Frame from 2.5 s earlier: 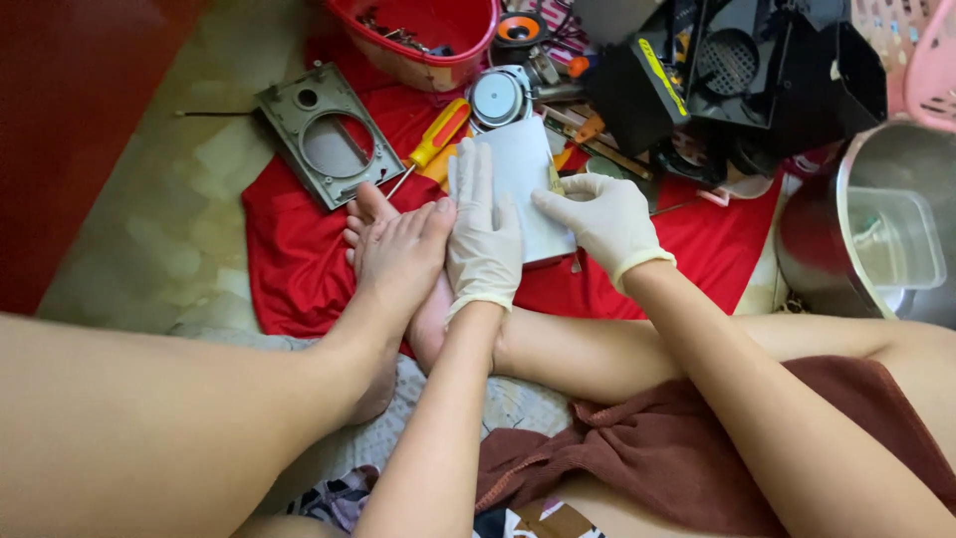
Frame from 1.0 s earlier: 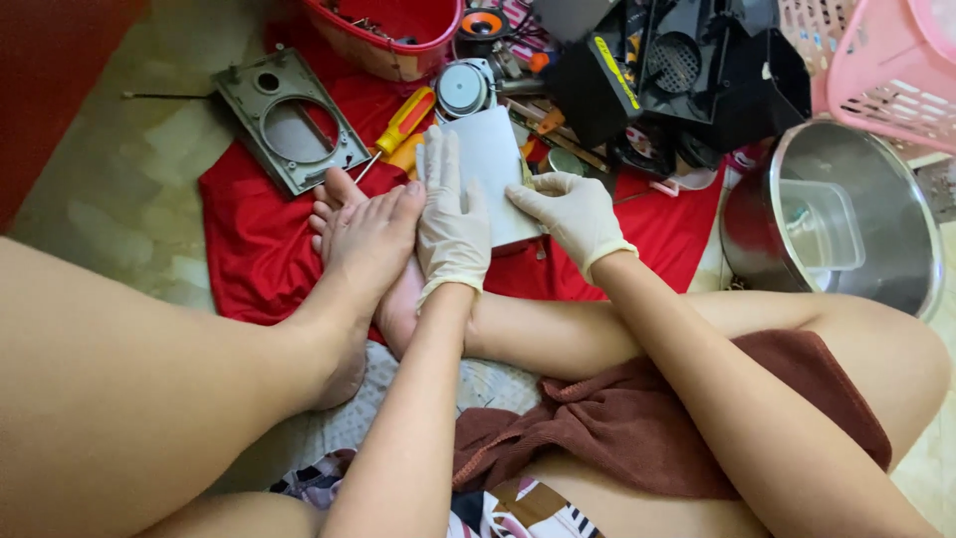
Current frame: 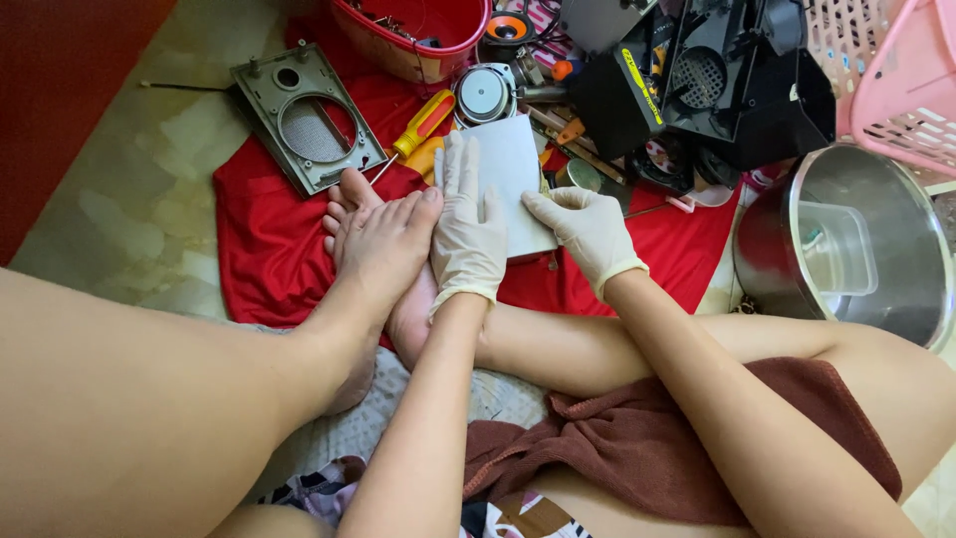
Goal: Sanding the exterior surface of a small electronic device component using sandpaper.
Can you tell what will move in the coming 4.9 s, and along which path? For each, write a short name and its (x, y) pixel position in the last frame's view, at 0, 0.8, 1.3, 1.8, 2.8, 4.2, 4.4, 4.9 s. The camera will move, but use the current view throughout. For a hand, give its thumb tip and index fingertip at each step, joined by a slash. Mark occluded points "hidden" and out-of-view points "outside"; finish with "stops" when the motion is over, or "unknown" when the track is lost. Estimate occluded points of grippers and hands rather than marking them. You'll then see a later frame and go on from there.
silver-gray speaker housing: (497, 188) (498, 186) (513, 186) (517, 185) (519, 190) (514, 188) stops
small piece of sandpaper: (544, 184) (539, 183) (511, 201) (510, 222) (519, 208) (524, 232) stops
left hand: (500, 173)/(473, 140) (505, 162)/(466, 133) (508, 173)/(470, 139) (512, 173)/(472, 139) (518, 151)/(478, 131) (450, 190)/(435, 164) (447, 195)/(433, 169) (445, 202)/(438, 175)
right hand: (518, 201)/(533, 203) (513, 207)/(520, 211) (499, 215)/(494, 206) (504, 241)/(496, 223) (529, 229)/(513, 200) (543, 220)/(522, 226) (545, 208)/(521, 213) (541, 219)/(520, 223)

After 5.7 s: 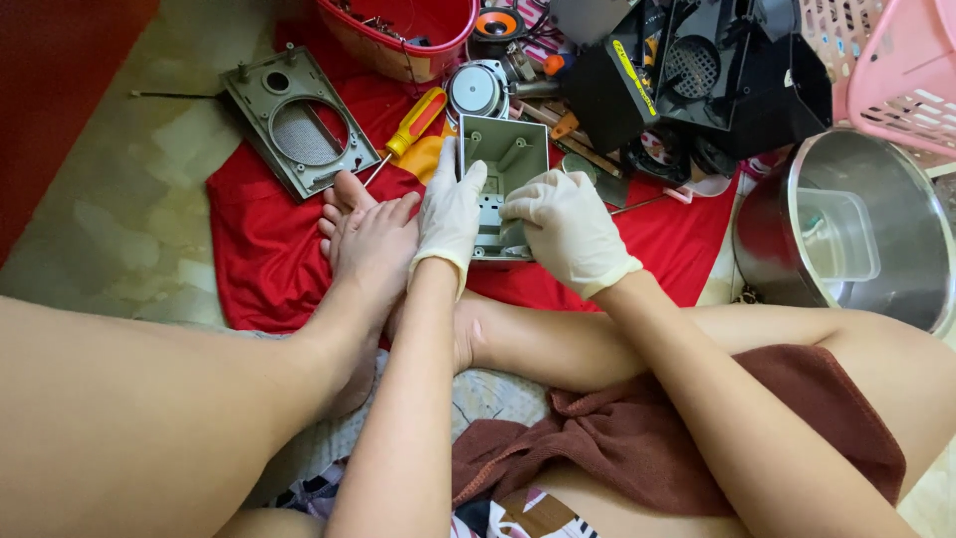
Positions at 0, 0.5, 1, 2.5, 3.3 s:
left hand: (460, 183)/(443, 156) (482, 158)/(452, 135) (459, 175)/(441, 149) (462, 176)/(442, 149) (487, 158)/(456, 133)

